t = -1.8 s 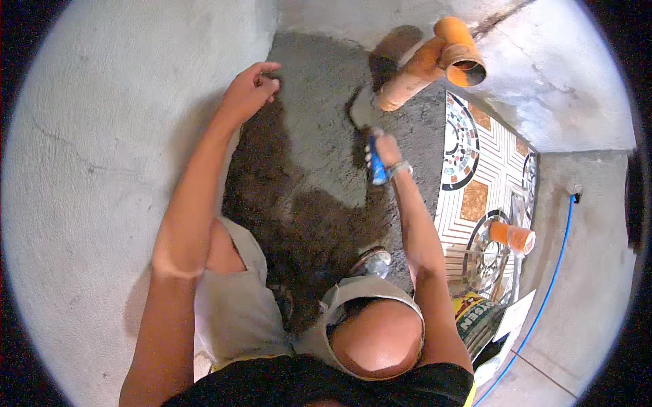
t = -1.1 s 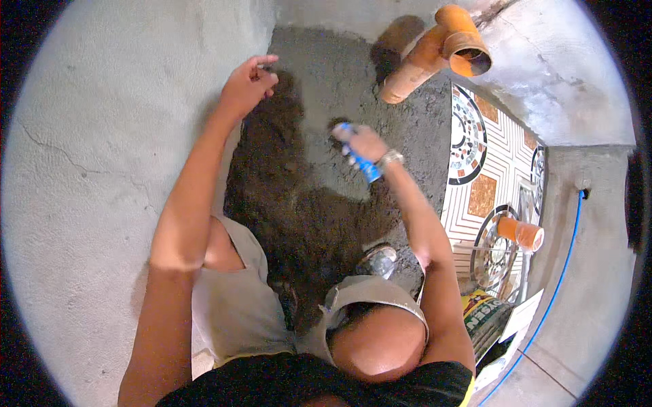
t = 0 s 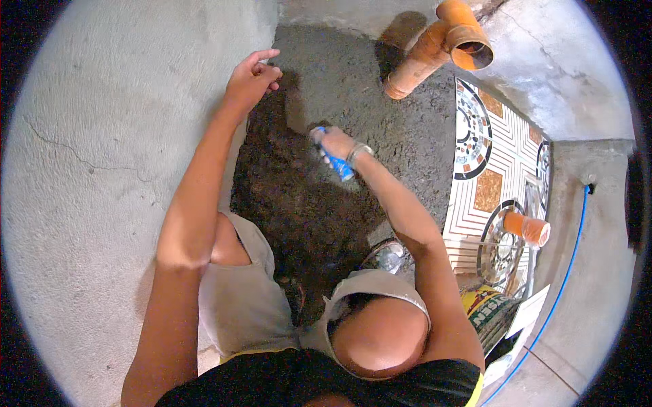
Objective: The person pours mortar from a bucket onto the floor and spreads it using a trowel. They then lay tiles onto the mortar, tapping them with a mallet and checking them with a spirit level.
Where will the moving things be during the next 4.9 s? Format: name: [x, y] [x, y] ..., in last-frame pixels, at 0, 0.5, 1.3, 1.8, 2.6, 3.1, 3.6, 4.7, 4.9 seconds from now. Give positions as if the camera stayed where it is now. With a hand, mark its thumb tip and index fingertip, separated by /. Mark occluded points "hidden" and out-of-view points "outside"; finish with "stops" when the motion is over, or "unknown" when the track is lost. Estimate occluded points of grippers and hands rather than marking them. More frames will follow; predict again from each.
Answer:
blue-handled trowel: [317, 133] [311, 152] [333, 64] [356, 83] [337, 76] [343, 86] [344, 98] [335, 104] [330, 127]
left hand: [279, 71]/[279, 55] [279, 71]/[279, 53] [278, 75]/[278, 59] [283, 78]/[283, 62] [283, 79]/[284, 61] [294, 81]/[295, 63] [299, 85]/[301, 66] [302, 90]/[305, 72] [293, 87]/[294, 70]
right hand: [311, 133]/[317, 145] [324, 159]/[322, 149] [339, 69]/[342, 70] [361, 83]/[362, 85] [352, 72]/[352, 75] [339, 86]/[333, 94] [341, 94]/[338, 103] [329, 109]/[334, 115] [330, 140]/[329, 145]

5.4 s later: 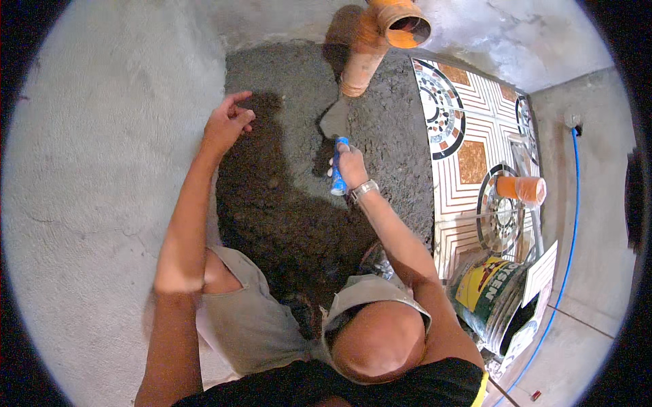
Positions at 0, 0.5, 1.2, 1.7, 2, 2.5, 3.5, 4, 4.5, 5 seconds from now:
blue-handled trowel: [340, 141] [319, 128] [299, 128] [336, 140] [315, 222] [385, 251] [431, 229] [388, 236] [337, 230] [316, 261]
left hand: [251, 113]/[250, 97] [250, 112]/[248, 94] [240, 107]/[237, 91] [253, 108]/[250, 92] [250, 110]/[250, 94] [273, 109]/[273, 85] unknown
right hand: [337, 144]/[333, 152] [322, 130]/[322, 137] [300, 130]/[304, 138] [341, 142]/[341, 153] [323, 233]/[321, 221] [387, 269]/[391, 255] [421, 232]/[428, 227] [395, 239]/[397, 230] [345, 237]/[347, 232] [324, 274]/[325, 266]

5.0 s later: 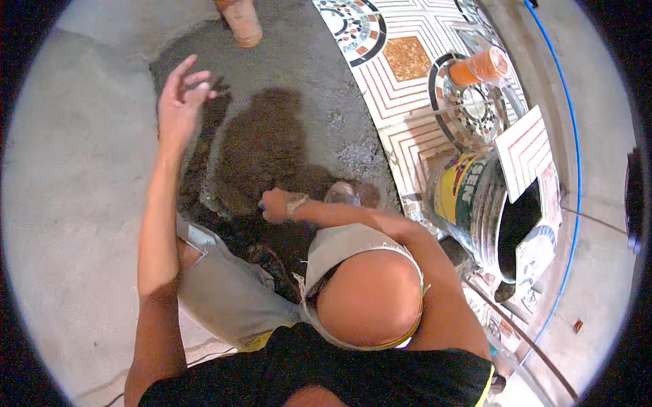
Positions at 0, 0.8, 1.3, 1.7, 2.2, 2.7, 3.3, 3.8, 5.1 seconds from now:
blue-handled trowel: [260, 205] [251, 162] [257, 157] [249, 205] [241, 186] [236, 176] [297, 195] [337, 181] [357, 141]
left hand: [205, 85]/[196, 59] [156, 105]/[144, 80] [108, 137]/[95, 115] [120, 137]/[107, 109] [115, 134]/[106, 107] [121, 140]/[110, 112] [122, 140]/[112, 113] [121, 139]/[110, 113] [134, 141]/[124, 113]
right hand: [270, 215]/[273, 208] [248, 175]/[258, 173] [249, 169]/[259, 175] [250, 210]/[257, 207] [240, 197]/[251, 196] [231, 181]/[241, 184] [291, 199]/[304, 205] [331, 186]/[335, 194] [378, 156]/[369, 140]

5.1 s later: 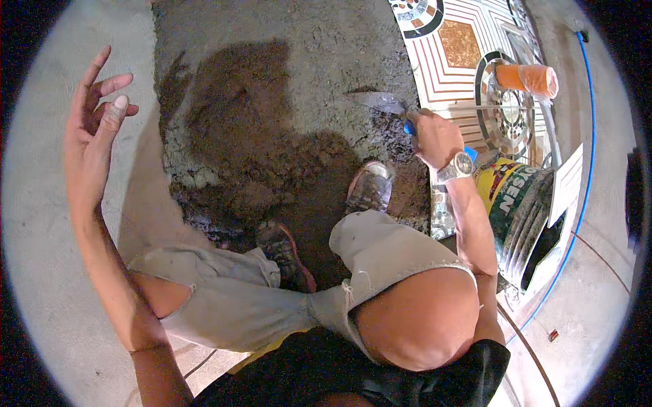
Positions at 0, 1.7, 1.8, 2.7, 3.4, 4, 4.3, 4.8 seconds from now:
blue-handled trowel: [406, 122] [416, 165] [414, 162] [413, 105] [436, 234] [456, 148] [440, 164] [440, 164]
left hand: [122, 96]/[111, 53] [122, 103]/[111, 59] [123, 103]/[112, 60] [170, 120]/[155, 46] [253, 47]/[278, 14] [232, 70]/[246, 44] [237, 60]/[242, 38] [219, 32]/[234, 6]
right hand: [427, 145]/[420, 124] [413, 169]/[412, 177] [412, 168]/[407, 178] [410, 117]/[424, 114] [423, 237]/[430, 238] [438, 154]/[445, 155] [424, 247]/[418, 259] [476, 253]/[481, 254]

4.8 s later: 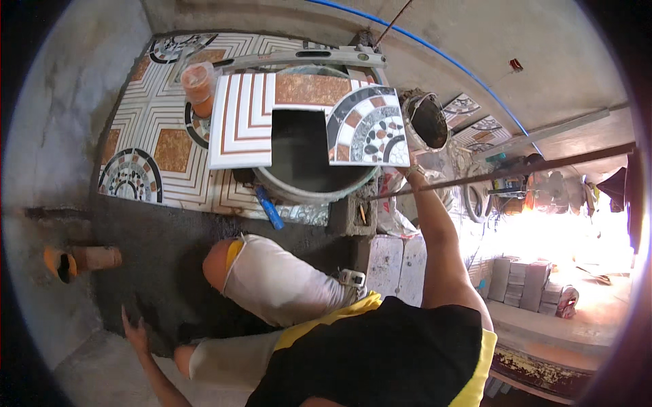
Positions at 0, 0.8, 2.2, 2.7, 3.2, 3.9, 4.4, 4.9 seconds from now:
full square patterned tile: hidden [397, 108] [579, 154] hidden hidden [151, 275] [177, 239] [173, 268]
left hand: [138, 320]/[124, 305] [123, 343]/[111, 333] unknown
right hand: [385, 156]/[389, 150] [395, 143]/[405, 141] [585, 206]/[586, 206] unknown

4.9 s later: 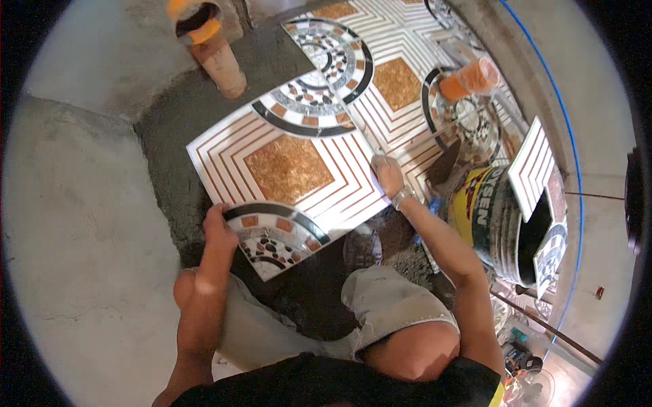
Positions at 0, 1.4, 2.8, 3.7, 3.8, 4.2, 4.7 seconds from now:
full square patterned tile: [289, 169] [284, 156] stops
left hand: [228, 205]/[229, 204] [222, 194]/[227, 192] [230, 206]/[219, 191] [227, 195]/[227, 186] [229, 193]/[227, 183] [228, 196]/[218, 187] [229, 197]/[224, 187]
right hand: [376, 164]/[376, 165] [366, 138]/[367, 134] [363, 139]/[365, 136] [363, 139]/[367, 134] stops

